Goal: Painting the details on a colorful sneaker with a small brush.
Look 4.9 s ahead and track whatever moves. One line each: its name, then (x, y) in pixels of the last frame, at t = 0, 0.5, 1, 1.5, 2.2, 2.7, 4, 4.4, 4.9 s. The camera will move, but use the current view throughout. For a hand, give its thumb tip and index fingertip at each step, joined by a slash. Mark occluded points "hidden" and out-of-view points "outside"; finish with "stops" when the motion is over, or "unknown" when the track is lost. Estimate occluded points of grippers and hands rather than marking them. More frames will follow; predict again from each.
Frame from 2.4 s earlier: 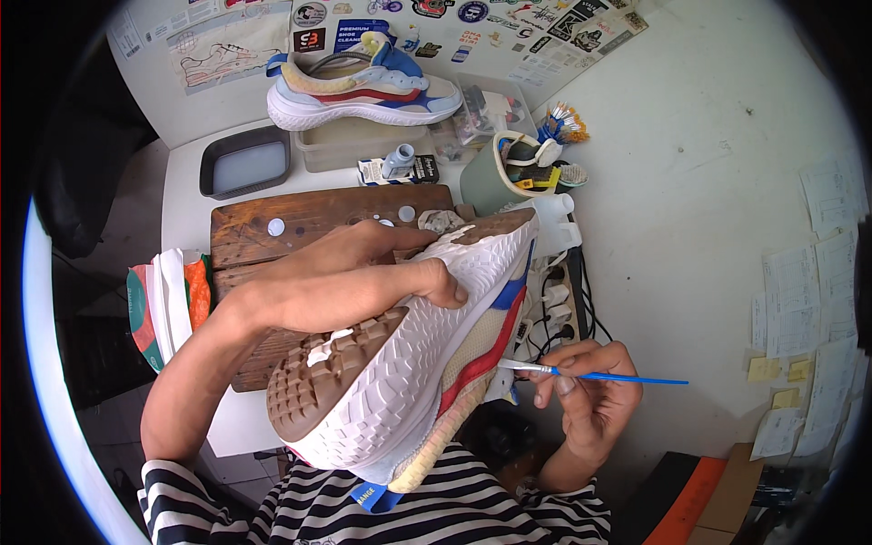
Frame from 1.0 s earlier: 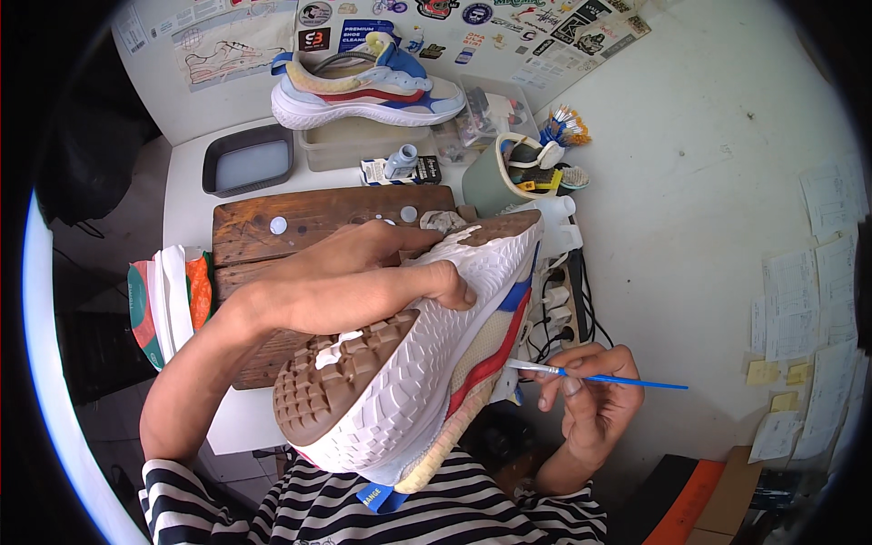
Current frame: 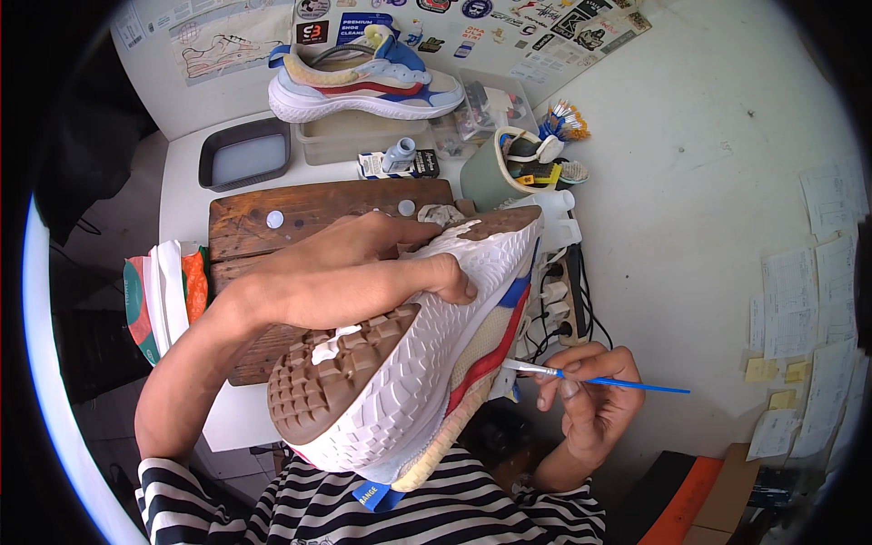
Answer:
colorful sneaker: (420, 346) (418, 346) (419, 344) (420, 342) (418, 335) stops
left hand: (459, 281)/(429, 270) (459, 280)/(427, 272) (460, 274)/(433, 271) (460, 273)/(424, 268) (457, 287)/(416, 225) (461, 287)/(420, 225) (462, 305)/(423, 200) (469, 302)/(433, 213) (465, 298)/(427, 208)

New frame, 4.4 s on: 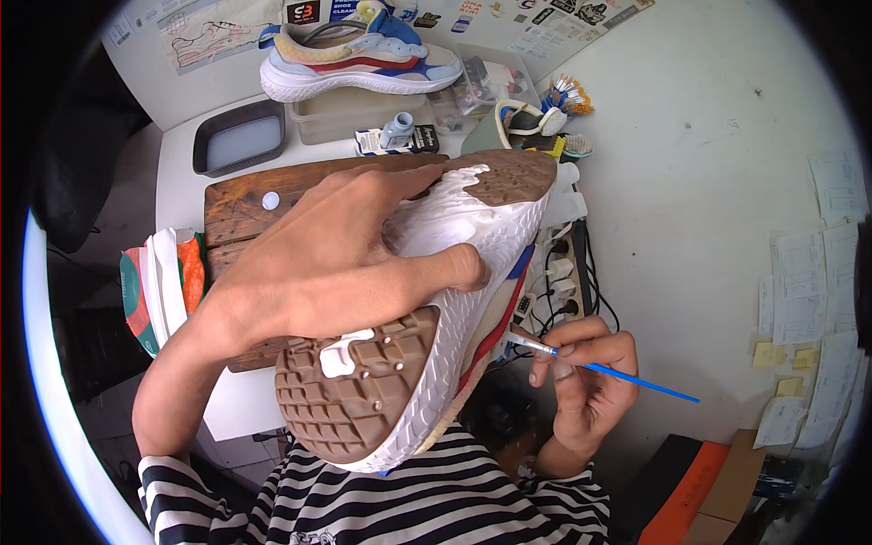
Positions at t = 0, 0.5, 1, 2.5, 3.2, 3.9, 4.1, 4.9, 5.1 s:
colorful sneaker: (417, 307) (417, 307) (421, 309) (430, 275) (203, 270) (237, 250) (261, 243) (343, 245) (354, 240)
small blue paintbrush: (604, 369) (604, 370) (602, 373) (613, 363) (453, 221) (433, 211) (461, 218) (561, 379) (565, 379)
left hand: (468, 275)/(430, 184) (464, 271)/(424, 179) (465, 255)/(420, 200) (428, 284)/(407, 161) (142, 335)/(174, 266) (174, 309)/(208, 223) (231, 302)/(211, 185) (340, 263)/(343, 94) (354, 262)/(351, 85)
right hand: (561, 361)/(572, 354) (561, 365)/(569, 354) (556, 366)/(562, 355) (580, 359)/(592, 346) (427, 216)/(426, 214) (403, 210)/(410, 204) (430, 213)/(436, 210) (513, 354)/(537, 335) (521, 359)/(544, 341)

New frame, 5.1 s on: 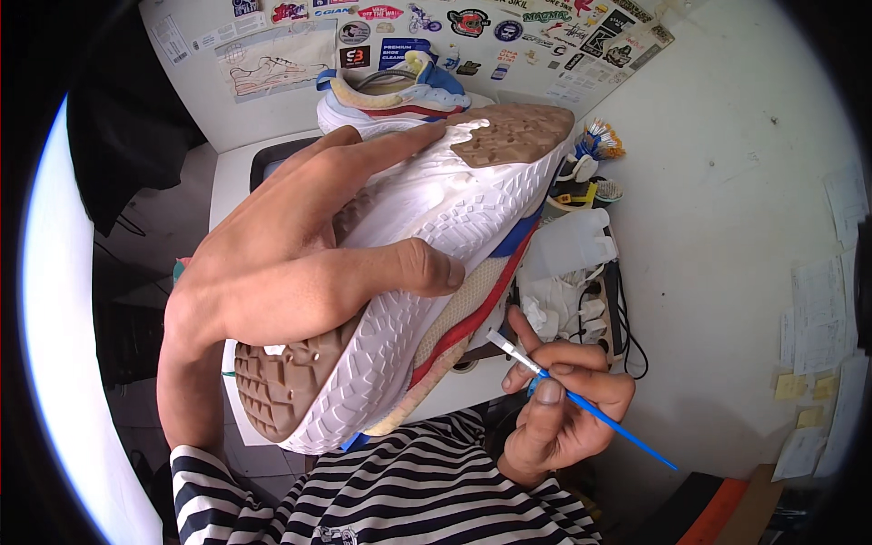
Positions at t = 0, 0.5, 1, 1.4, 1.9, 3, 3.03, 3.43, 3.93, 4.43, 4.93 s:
left hand: (413, 292)/(408, 142) (418, 306)/(416, 138) (419, 309)/(411, 137) (417, 304)/(415, 134) (411, 301)/(413, 140) (410, 302)/(412, 143) (409, 303)/(411, 143) (413, 303)/(415, 138) (410, 297)/(407, 139) (416, 307)/(409, 138) (421, 306)/(421, 136)
right hand: (544, 382)/(566, 368) (541, 369)/(558, 357) (539, 366)/(553, 358) (541, 370)/(556, 359) (541, 364)/(560, 354) (531, 365)/(548, 356) (532, 365)/(549, 357) (528, 368)/(548, 358) (538, 370)/(554, 361) (533, 365)/(552, 355) (528, 366)/(547, 358)

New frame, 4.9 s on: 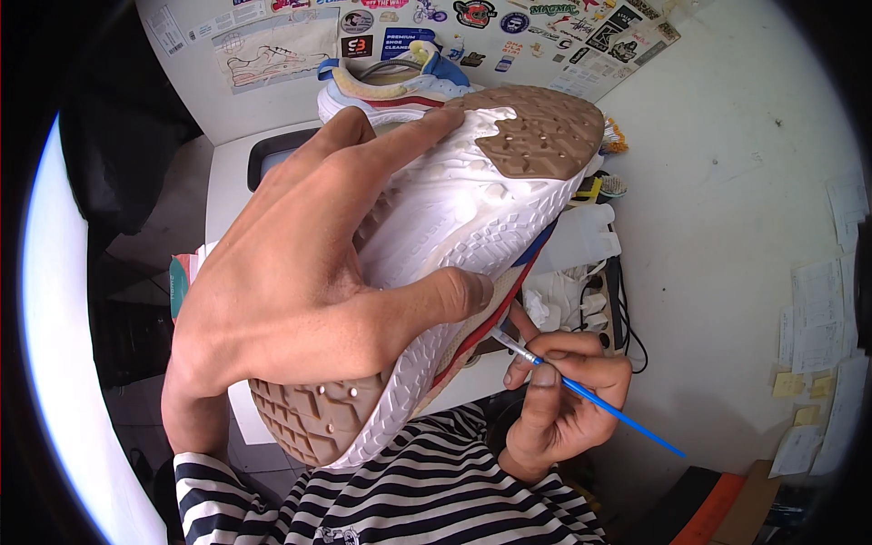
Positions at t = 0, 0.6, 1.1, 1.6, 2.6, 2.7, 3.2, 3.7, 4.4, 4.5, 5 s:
colorful sneaker: (425, 275) (424, 276) (415, 272) (409, 266) (419, 263) (412, 264) (412, 262) (415, 262) (421, 261) (424, 261) (434, 264)
small blue paintbrush: (589, 394) (587, 395) (587, 392) (574, 402) (573, 405) (566, 408) (564, 412) (578, 401) (578, 389) stops
left hand: (441, 309)/(438, 129) (438, 308)/(434, 124) (432, 282)/(418, 134) (420, 244)/(402, 149) (428, 238)/(409, 148) (426, 237)/(407, 148) (424, 237)/(408, 152) (421, 243)/(404, 151) (377, 293)/(392, 183) (380, 292)/(396, 181) (391, 289)/(403, 183)
right hand: (544, 366)/(561, 358) (544, 367)/(558, 358) (550, 369)/(563, 360) (526, 370)/(546, 357) (521, 371)/(544, 357) (517, 372)/(539, 360) (508, 377)/(529, 363) (535, 373)/(551, 363) (525, 362)/(545, 352) (526, 362)/(546, 353) (534, 360)/(546, 354)

